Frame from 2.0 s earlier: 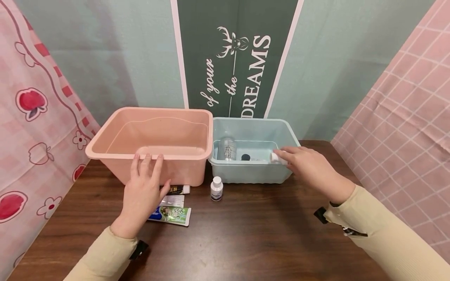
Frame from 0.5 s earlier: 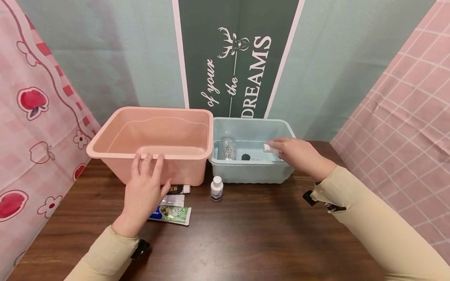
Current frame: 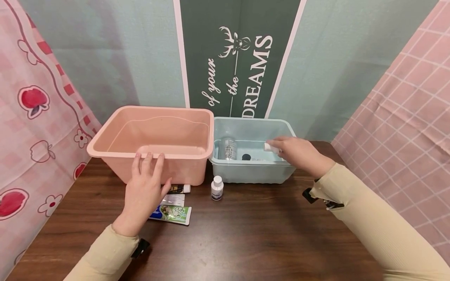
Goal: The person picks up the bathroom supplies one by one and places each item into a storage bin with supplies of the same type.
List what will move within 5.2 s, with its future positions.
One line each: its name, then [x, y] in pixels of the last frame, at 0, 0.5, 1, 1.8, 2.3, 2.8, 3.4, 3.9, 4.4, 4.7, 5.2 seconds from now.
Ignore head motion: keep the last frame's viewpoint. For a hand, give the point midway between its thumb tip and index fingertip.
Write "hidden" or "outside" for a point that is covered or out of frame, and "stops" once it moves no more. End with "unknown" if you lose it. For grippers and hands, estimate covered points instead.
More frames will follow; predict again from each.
slim white bottle: [274, 148] [273, 145] [273, 144] [271, 141] [268, 140] [268, 138] [268, 134] [267, 131] [267, 129] stops
right hand: [279, 148] [278, 145] [278, 144] [275, 142] [273, 141] [273, 138] [272, 133] [272, 130] stops

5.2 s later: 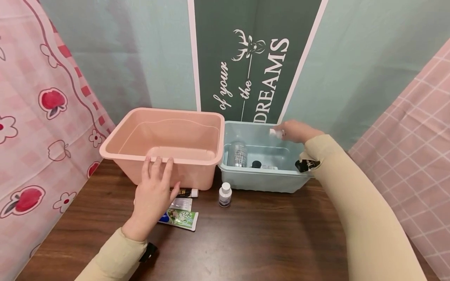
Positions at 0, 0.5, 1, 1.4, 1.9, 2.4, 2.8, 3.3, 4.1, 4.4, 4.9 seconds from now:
slim white bottle: [278, 133] [277, 140] [262, 161] stops
right hand: [284, 134] [283, 132] [283, 134] [285, 139] [288, 145] [288, 152] [290, 157] [291, 166] [283, 178] [279, 181] [273, 182]

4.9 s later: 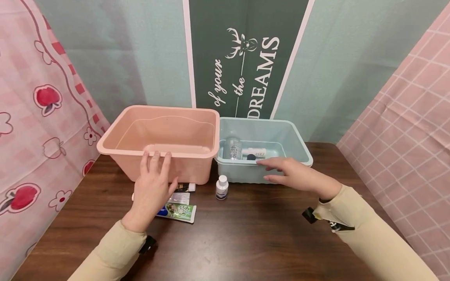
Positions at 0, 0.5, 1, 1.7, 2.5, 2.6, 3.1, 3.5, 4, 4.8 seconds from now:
white pill bottle with dark-striped label: [222, 187] [222, 187] [222, 187] [222, 187] [223, 187] [223, 187] [226, 191] [226, 194] [230, 198] [236, 196]
right hand: [267, 173] [260, 182] [248, 191] [236, 187] [224, 189] [224, 190] [226, 192] [226, 195] [230, 202] [239, 198]

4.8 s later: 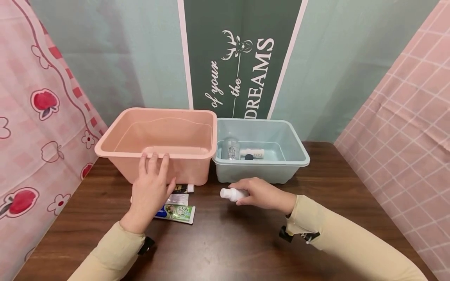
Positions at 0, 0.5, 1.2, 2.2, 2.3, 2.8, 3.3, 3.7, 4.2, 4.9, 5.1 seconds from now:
white pill bottle with dark-striped label: [234, 195] [240, 191] [251, 189] [269, 186] [270, 186] [277, 183] [281, 177] [284, 171] [285, 166] [288, 155] [287, 153]
right hand: [237, 198] [243, 195] [258, 192] [275, 189] [276, 188] [284, 186] [288, 179] [290, 174] [293, 169] [295, 158] [294, 156]

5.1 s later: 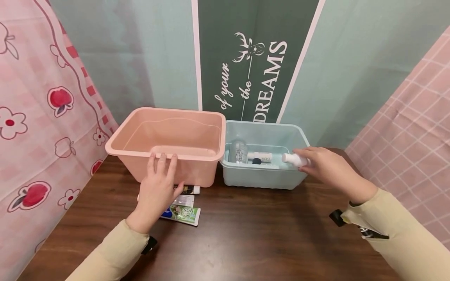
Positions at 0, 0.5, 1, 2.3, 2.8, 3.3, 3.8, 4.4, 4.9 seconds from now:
white pill bottle with dark-striped label: [297, 160] [289, 151] [284, 148] [280, 143] [283, 158] stops
right hand: [304, 162] [296, 154] [289, 150] [285, 147] [284, 141] [281, 143] [282, 145] [288, 154] [287, 172]

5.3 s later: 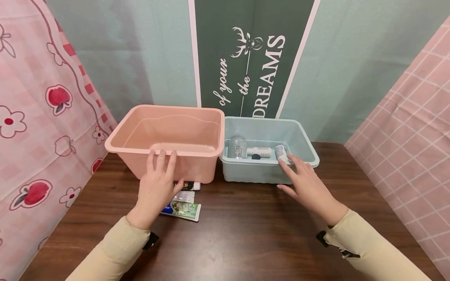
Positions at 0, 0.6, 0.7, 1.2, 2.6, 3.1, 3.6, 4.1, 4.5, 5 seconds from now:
green and blue toothpaste tube: [179, 209] [179, 209] [179, 209] [179, 209] [178, 209] [178, 210] [178, 211] [175, 202] [172, 197] [170, 186]
left hand: [181, 166] [180, 168] [180, 169] [174, 179] [170, 212] [172, 214] [172, 216] [166, 205] [164, 197] [163, 187]

